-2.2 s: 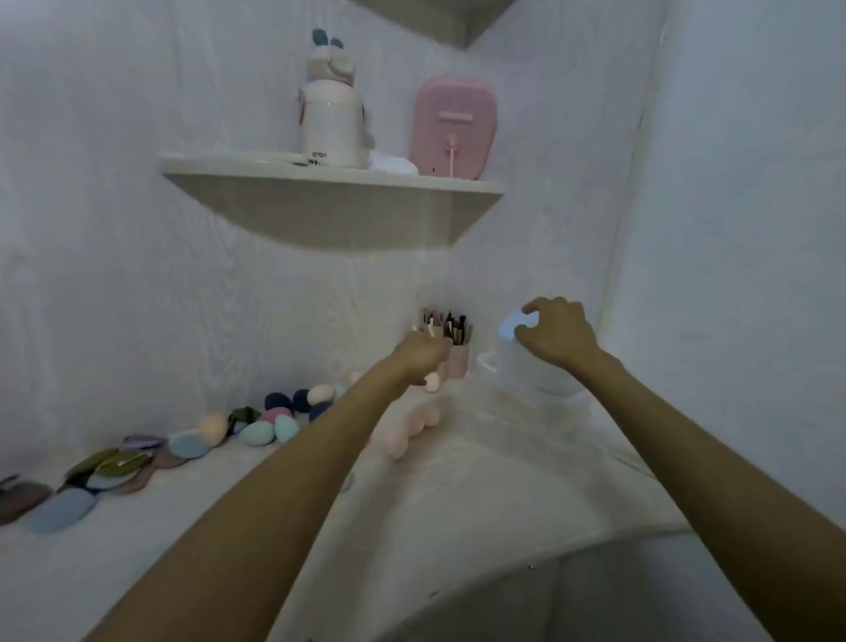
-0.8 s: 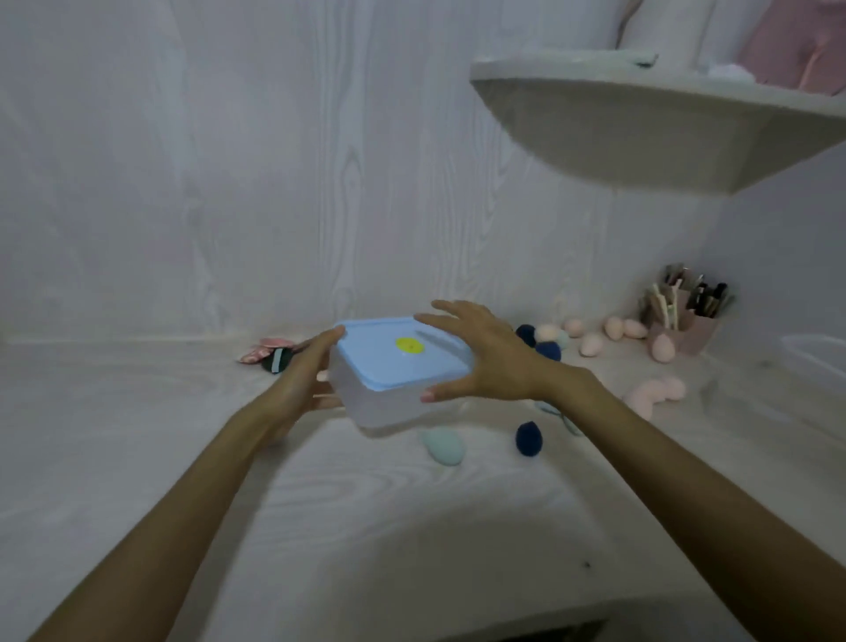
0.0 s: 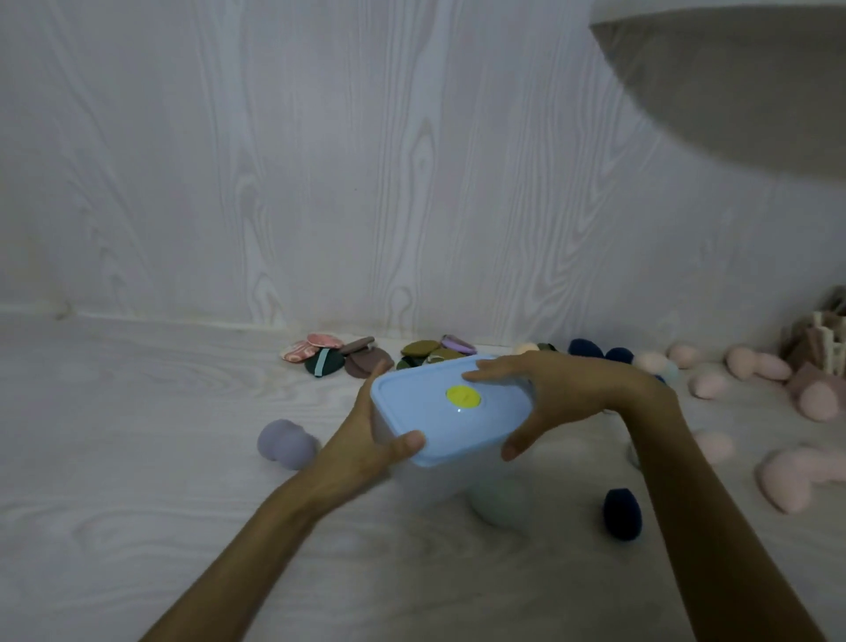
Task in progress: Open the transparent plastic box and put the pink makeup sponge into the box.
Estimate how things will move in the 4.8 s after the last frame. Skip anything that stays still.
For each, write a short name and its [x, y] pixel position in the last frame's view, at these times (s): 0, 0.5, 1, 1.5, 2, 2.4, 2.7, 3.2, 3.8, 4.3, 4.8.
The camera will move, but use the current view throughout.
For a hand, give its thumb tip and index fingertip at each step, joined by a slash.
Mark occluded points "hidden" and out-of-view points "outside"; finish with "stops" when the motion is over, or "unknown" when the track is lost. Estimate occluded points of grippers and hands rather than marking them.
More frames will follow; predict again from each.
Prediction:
transparent plastic box: [447, 463] [455, 451] [467, 428] [468, 428] [453, 425] [459, 420] [456, 424] [466, 423] [455, 424] [464, 427] [521, 442]
blue plastic lid: [452, 404] [448, 397] [453, 305] [353, 362] stops
mint green makeup sponge: [500, 500] [500, 500] [500, 500] [500, 500] [500, 500] [435, 607] [351, 481] [280, 400] [514, 367] stops
peach makeup sponge: [526, 349] [526, 349] [526, 349] [526, 349] [526, 349] [526, 349] [526, 349] [526, 349] [526, 349] [537, 371] [568, 350]
left hand: [427, 441]/[406, 366] [427, 477]/[413, 377] [405, 387]/[403, 366] [391, 384]/[410, 385] [379, 374]/[403, 370] outside/[463, 560] [377, 475]/[389, 463] [308, 383]/[296, 386] [493, 334]/[492, 329] [411, 377]/[401, 379] [449, 382]/[462, 397]
right hand: [498, 451]/[458, 366] [479, 438]/[462, 381] [500, 298]/[470, 288] [545, 329]/[528, 323] [610, 360]/[598, 345] [529, 376]/[519, 371] [502, 467]/[497, 454] [510, 456]/[490, 439] [579, 364]/[562, 360] [524, 355]/[547, 371] [560, 354]/[573, 329]

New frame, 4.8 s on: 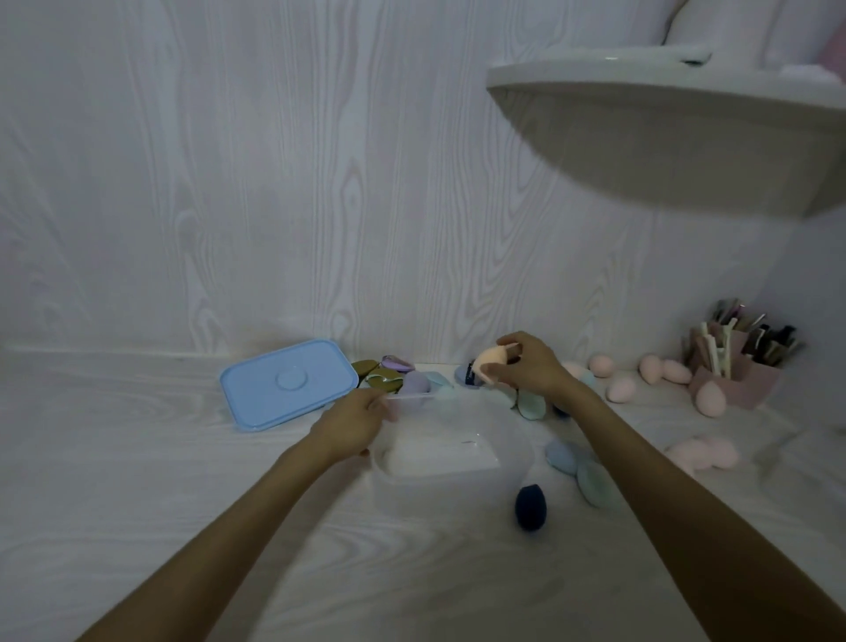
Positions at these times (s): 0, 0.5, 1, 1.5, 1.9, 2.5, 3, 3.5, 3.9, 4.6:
transparent plastic box: [449, 450] [469, 463] [476, 467] [483, 450] [484, 443] [475, 465] [478, 463] [476, 444] [472, 463] [463, 478]
peach makeup sponge: [490, 363] [448, 426] [433, 427] [429, 429] [427, 430] [428, 428] [430, 437] [427, 431] hidden hidden
pink makeup sponge: [611, 445] [611, 445] [611, 445] [611, 445] [619, 433] [453, 426] [450, 425] [451, 425] [442, 435] [435, 440]
pink makeup sponge: [682, 459] [682, 459] [682, 459] [682, 459] [682, 459] [682, 459] [682, 459] [673, 475] [492, 400] [449, 424]
left hand: [380, 396]/[393, 410] [423, 390]/[441, 384] [433, 407]/[437, 389] [432, 429]/[441, 389] [432, 430]/[440, 408] [429, 424]/[440, 400] [426, 421]/[460, 403] [423, 428]/[454, 408] [439, 450]/[448, 412] [447, 460]/[461, 400]
right hand: [482, 367]/[496, 344] [437, 441]/[449, 406] [426, 436]/[439, 415] [546, 372]/[531, 360] [608, 411]/[605, 397] [455, 426]/[459, 424] [472, 423]/[470, 401] [678, 472]/[648, 466] [491, 400]/[498, 389] [455, 424]/[457, 406]

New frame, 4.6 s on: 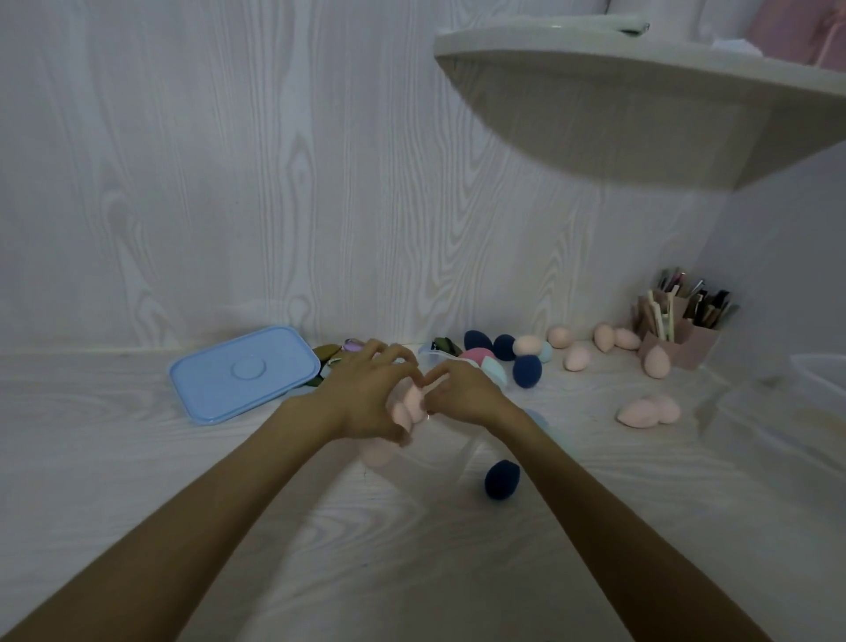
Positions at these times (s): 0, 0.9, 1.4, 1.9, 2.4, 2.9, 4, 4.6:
transparent plastic box: [430, 453] [431, 430] [447, 441] [460, 437] [454, 425] [461, 422] [450, 427] [446, 418]
pink makeup sponge: [638, 414] [630, 409] [437, 383] [428, 387] [427, 387] [427, 384] hidden hidden
pink makeup sponge: [527, 345] [527, 345] [527, 345] [527, 345] [526, 344] [526, 343] [427, 382] [428, 381]
left hand: [412, 436]/[424, 378] [405, 433]/[418, 391] [447, 440]/[430, 389] [457, 434]/[436, 384] [453, 431]/[434, 385] [452, 427]/[436, 381] [442, 422]/[416, 392] [437, 429]/[425, 395]
right hand: [420, 402]/[421, 384] [629, 402]/[629, 386] [443, 382]/[451, 373] [428, 387]/[428, 382] [485, 334]/[475, 324] [516, 348]/[539, 331] [434, 389]/[434, 368] [551, 333]/[529, 311]

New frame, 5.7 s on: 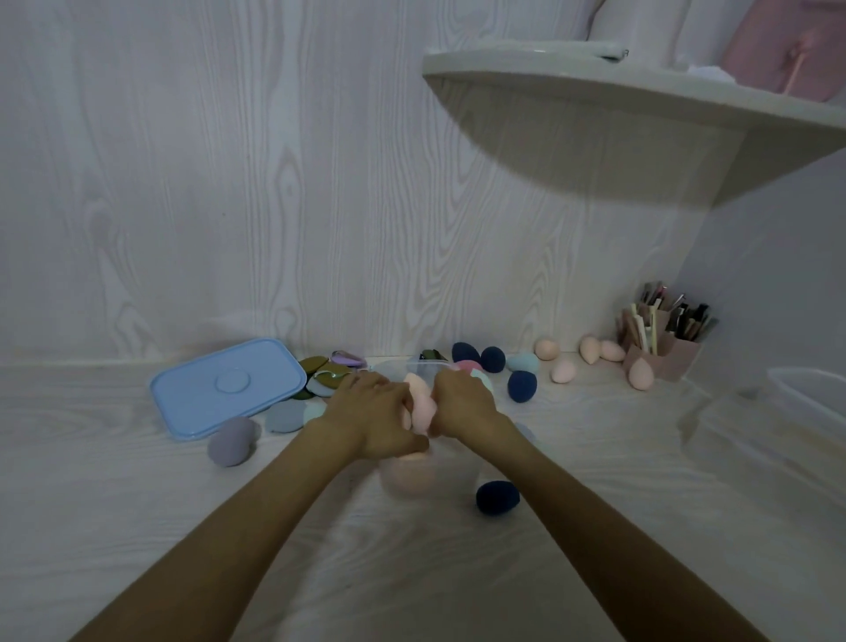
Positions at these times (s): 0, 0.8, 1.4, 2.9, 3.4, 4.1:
transparent plastic box: [434, 443] [434, 430] [434, 428] [459, 413] [459, 411] [466, 409]
pink makeup sponge: [414, 388] [409, 385] [416, 385] [453, 372] [452, 370] [446, 368]
pink makeup sponge: [424, 413] [415, 415] [421, 416] [461, 401] hidden hidden
pink makeup sponge: [563, 369] [567, 378] [569, 382] [467, 424] [462, 411] hidden
left hand: [430, 440]/[409, 407] [427, 438]/[421, 395] [432, 441]/[425, 401] [460, 412]/[457, 388] [459, 408]/[456, 385] [462, 403]/[459, 382]
right hand: [424, 399]/[435, 383] [512, 337]/[500, 328] [583, 376]/[582, 375] [475, 423]/[473, 410] [458, 424]/[467, 409] [566, 350]/[558, 334]

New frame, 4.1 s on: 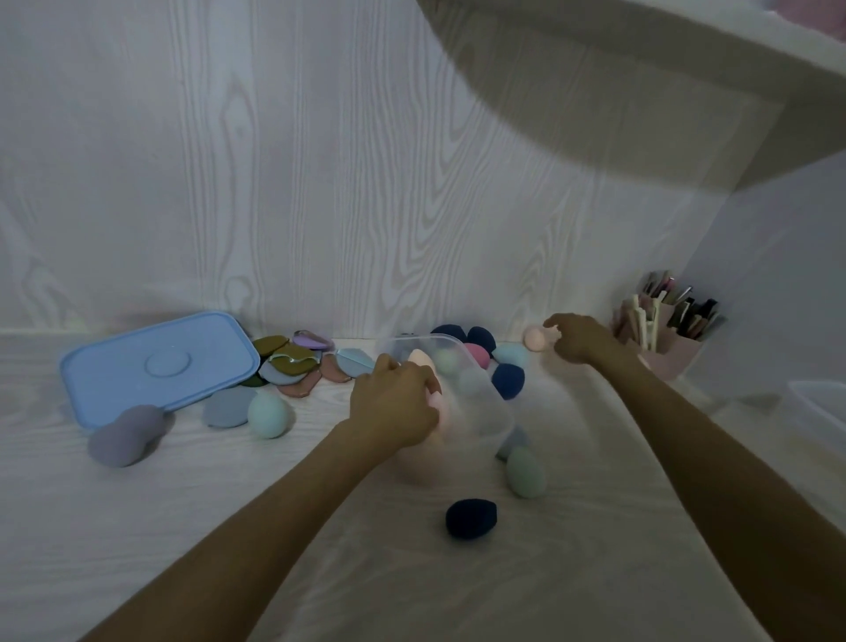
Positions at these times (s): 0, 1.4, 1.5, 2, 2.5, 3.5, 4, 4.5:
pink makeup sponge: [537, 338] [442, 371] [441, 370] [443, 374] [446, 366] stops
pink makeup sponge: [639, 374] [639, 374] [639, 374] [639, 374] [631, 370] [462, 381] [454, 387] [459, 388]
left hand: [439, 401]/[437, 376] [440, 401]/[428, 364] [440, 402]/[429, 363] [442, 404]/[431, 359] [440, 401]/[435, 364] [440, 404]/[428, 365] [443, 404]/[433, 367] [441, 401]/[449, 357]
right hand: [560, 343]/[551, 324] [440, 371]/[442, 352] [437, 372]/[439, 350] [428, 359]/[441, 348] [599, 339]/[597, 330] [456, 384]/[455, 356] [446, 391]/[458, 363] [565, 352]/[571, 339]

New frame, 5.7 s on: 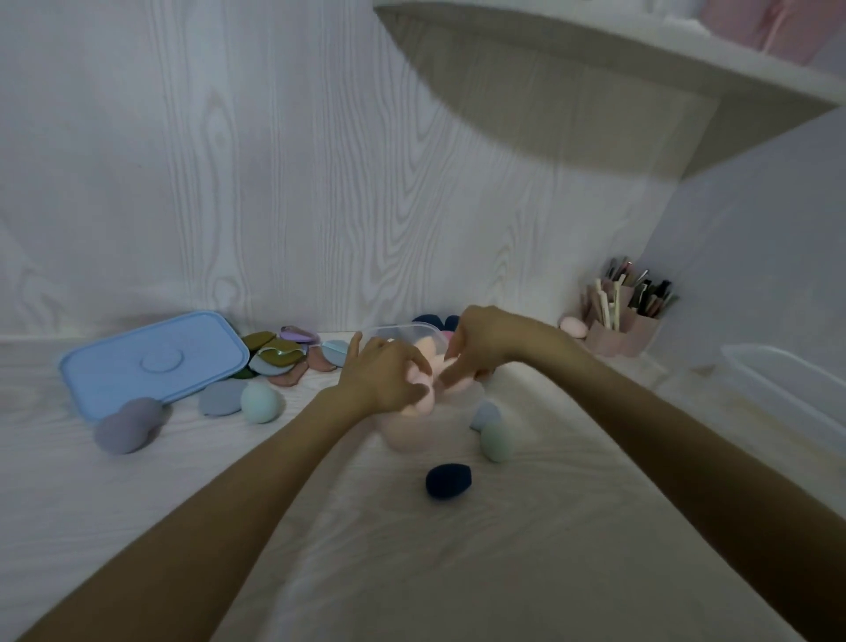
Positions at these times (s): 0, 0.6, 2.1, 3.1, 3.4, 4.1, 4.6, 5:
transparent plastic box: [423, 389] [423, 390] [422, 389] [419, 387] [421, 387] [420, 386] [405, 394] [314, 431]
pink makeup sponge: [424, 349] [424, 349] [424, 349] [424, 349] [424, 349] [424, 349] [424, 349] [356, 376]
pink makeup sponge: [439, 369] [439, 369] [439, 369] [439, 369] [439, 369] [439, 369] [439, 369] [375, 388]
pink makeup sponge: [456, 377] [432, 406] hidden [433, 415] [433, 415] [433, 415] [433, 415] hidden
pink makeup sponge: [574, 327] [574, 327] [574, 327] [557, 341] [559, 347] [499, 328] [469, 375] [384, 429]
left hand: [428, 381]/[431, 363] [416, 371]/[430, 362] [437, 392]/[419, 368] [437, 389]/[421, 368] [439, 387]/[421, 369] [439, 396]/[424, 369] [432, 398]/[415, 382] [353, 426]/[345, 396]
right hand: [432, 385]/[447, 367] [434, 406]/[439, 385] [463, 341]/[453, 336] [542, 345]/[564, 312] [552, 344]/[575, 315] [493, 318]/[501, 322] [463, 367]/[459, 395] [382, 407]/[378, 448]

